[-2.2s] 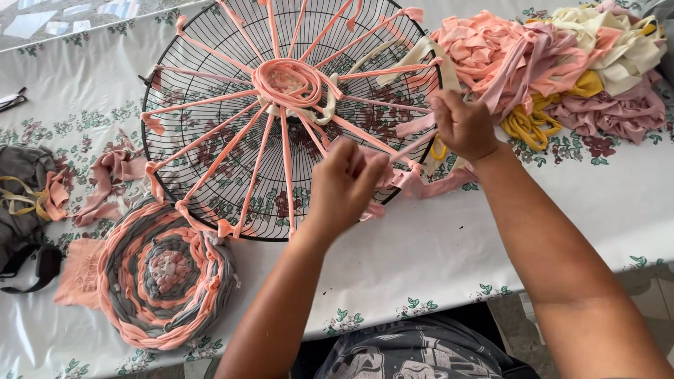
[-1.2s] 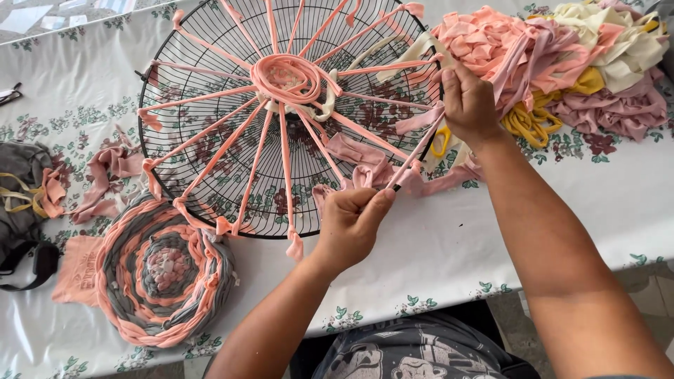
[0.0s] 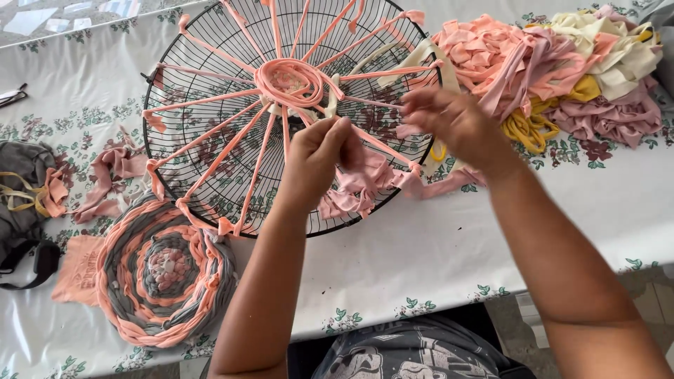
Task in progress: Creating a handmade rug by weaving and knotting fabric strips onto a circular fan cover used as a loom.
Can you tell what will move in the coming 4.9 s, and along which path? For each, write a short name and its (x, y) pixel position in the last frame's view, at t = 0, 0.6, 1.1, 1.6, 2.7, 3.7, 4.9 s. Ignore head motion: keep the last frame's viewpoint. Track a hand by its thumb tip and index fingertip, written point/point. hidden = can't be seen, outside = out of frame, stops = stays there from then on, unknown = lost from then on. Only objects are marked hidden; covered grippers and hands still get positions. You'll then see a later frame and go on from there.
long mauve fabric strip: (356, 168) (361, 119) (388, 155) (393, 124) (361, 124) (394, 146) (399, 133)
left hand: (343, 121)/(355, 146) (268, 81)/(275, 85) (404, 119)/(398, 116) (401, 146)/(400, 94) (269, 114)/(277, 146) (337, 158)/(320, 202) (414, 131)/(404, 174)
right hand: (415, 118)/(405, 103) (468, 93)/(469, 115) (404, 99)/(412, 127) (421, 108)/(432, 130) (450, 85)/(438, 75) (440, 67)/(421, 66) (409, 87)/(390, 70)

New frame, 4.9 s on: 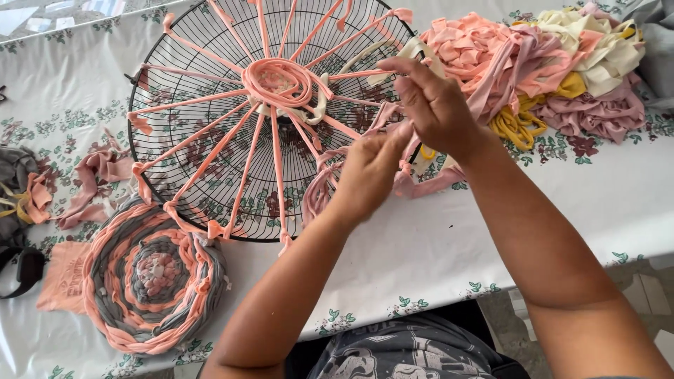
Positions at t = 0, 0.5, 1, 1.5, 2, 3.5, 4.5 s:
long mauve fabric strip: (392, 132) (389, 155) (367, 158) (373, 140) (354, 139) (377, 114) (359, 42)
left hand: (407, 130)/(397, 173) (375, 205)/(367, 242) (285, 205)/(283, 244) (388, 153)/(367, 105) (295, 101)/(304, 132) (351, 130)/(354, 125) (260, 4)/(272, 9)
right hand: (401, 85)/(382, 69) (422, 82)/(407, 84) (463, 67)/(447, 63) (380, 99)/(360, 98) (436, 65)/(447, 99) (466, 29)/(453, 45) (414, 69)/(401, 70)

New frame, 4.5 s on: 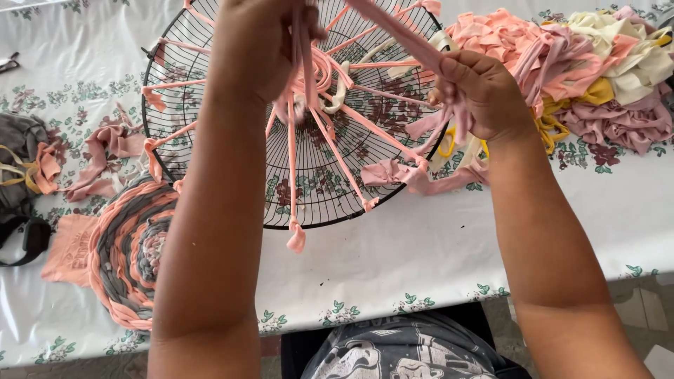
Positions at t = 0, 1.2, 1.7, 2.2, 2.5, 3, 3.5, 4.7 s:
long mauve fabric strip: (395, 32) (365, 92) (351, 74) (402, 119) (358, 71) (320, 137) (418, 126) (420, 105)
left hand: outside (385, 39)/(395, 32) (293, 29)/(303, 25) (408, 136)/(416, 107) (281, 29)/(292, 48) (397, 138)/(414, 114) (393, 152)/(382, 160) (386, 138)/(374, 156)
right hand: (448, 65)/(433, 64) (388, 85)/(375, 33) (409, 130)/(421, 148) (419, 106)/(403, 127) (467, 107)/(462, 136) (425, 128)/(413, 125) (524, 57)/(514, 45) (486, 86)/(464, 83)

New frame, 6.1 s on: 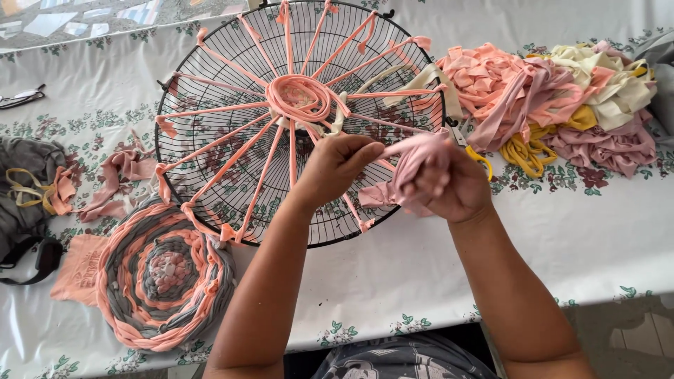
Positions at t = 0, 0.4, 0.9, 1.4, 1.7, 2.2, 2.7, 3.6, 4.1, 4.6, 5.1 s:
long mauve fabric strip: (416, 160) (404, 162) (424, 131) (382, 168) (377, 180) (365, 163) (303, 97) (290, 92) stops
short pink fabric strip: (405, 201) (405, 201) (405, 201) (405, 201) (405, 201) (405, 201) (405, 201) (411, 200) (395, 195) (401, 163) (383, 169)
left hand: (379, 148)/(382, 155) (397, 165)/(397, 165) (381, 166)/(374, 174) (395, 167)/(383, 152) (394, 165)/(392, 149) (368, 144)/(368, 133) (295, 80)/(288, 79) (390, 197)/(389, 191) (394, 162)/(396, 157) (322, 158)/(319, 146) (342, 146)/(337, 107)
right hand: (456, 138)/(432, 156) (413, 155)/(399, 177) (458, 119)/(435, 102) (390, 181)/(393, 183) (385, 179)/(387, 172) (374, 150)/(382, 139) (424, 152)/(419, 136) (421, 207)/(425, 215) (425, 178)/(419, 153) (459, 160)/(455, 161) (436, 152)/(442, 137)

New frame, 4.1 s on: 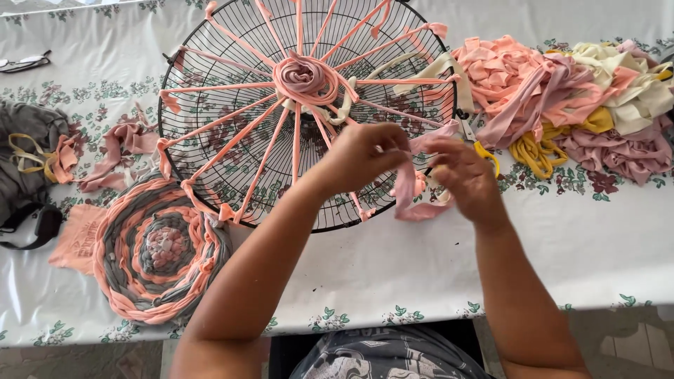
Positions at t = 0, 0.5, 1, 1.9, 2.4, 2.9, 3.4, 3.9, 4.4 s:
short pink fabric strip: (406, 189) (412, 155) (401, 158) (347, 107) (338, 146) (389, 146) (393, 175) (417, 165) (413, 179)
left hand: (404, 156)/(407, 151) (332, 146)/(329, 134) (353, 135)/(351, 95) (218, 85)/(221, 77) (421, 180)/(420, 121) (336, 133)/(334, 132) (402, 174)/(401, 128) (412, 159)/(413, 153) (419, 157)/(421, 140)
right hand: (435, 174)/(431, 148) (471, 158)/(467, 159) (449, 148)/(456, 133) (460, 145)/(458, 136) (411, 151)/(399, 143) (450, 156)/(448, 139) (421, 170)/(414, 136) (427, 159)/(427, 152) (446, 172)/(435, 169)

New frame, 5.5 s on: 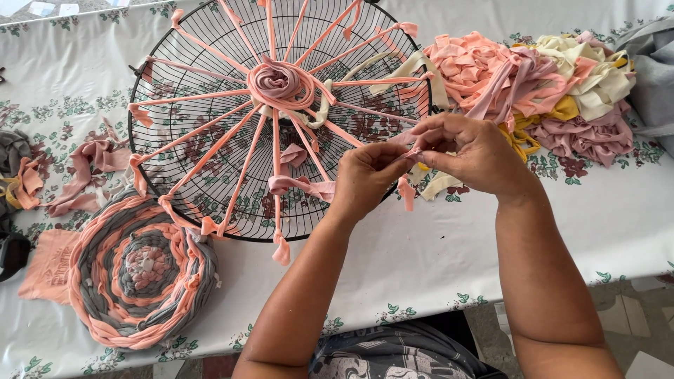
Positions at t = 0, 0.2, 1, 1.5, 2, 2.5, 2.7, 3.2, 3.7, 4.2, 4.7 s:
short pink fabric strip: (324, 189) (325, 191) (319, 187) (310, 188) (312, 188) (314, 181) (313, 180) (314, 180) (312, 180) stops
yellow-handled scissors: (427, 165) (427, 165) (451, 143) (456, 143) (443, 134) (402, 136) (397, 135) (403, 135) (399, 136) (398, 141) (393, 147)
small cream fabric scrap: (438, 184) (438, 184) (438, 184) (453, 166) (416, 160) stops
left hand: (408, 164)/(406, 152) (416, 167)/(415, 158) (393, 150)/(392, 147) (381, 140)/(383, 139) (380, 130)/(381, 129) (376, 127)/(383, 125) (376, 133)/(381, 130) (377, 133)/(384, 125) (377, 131)/(385, 126) (375, 132)/(381, 132) (373, 131)/(378, 132)
right hand: (423, 158)/(416, 134) (423, 163)/(417, 128) (438, 163)/(459, 151) (461, 164)/(461, 133) (423, 151)/(450, 118) (404, 162)/(413, 129) (397, 163)/(410, 130) (399, 162)/(415, 128) (392, 167)/(412, 132) (392, 170)/(411, 137) (391, 169)/(410, 142)

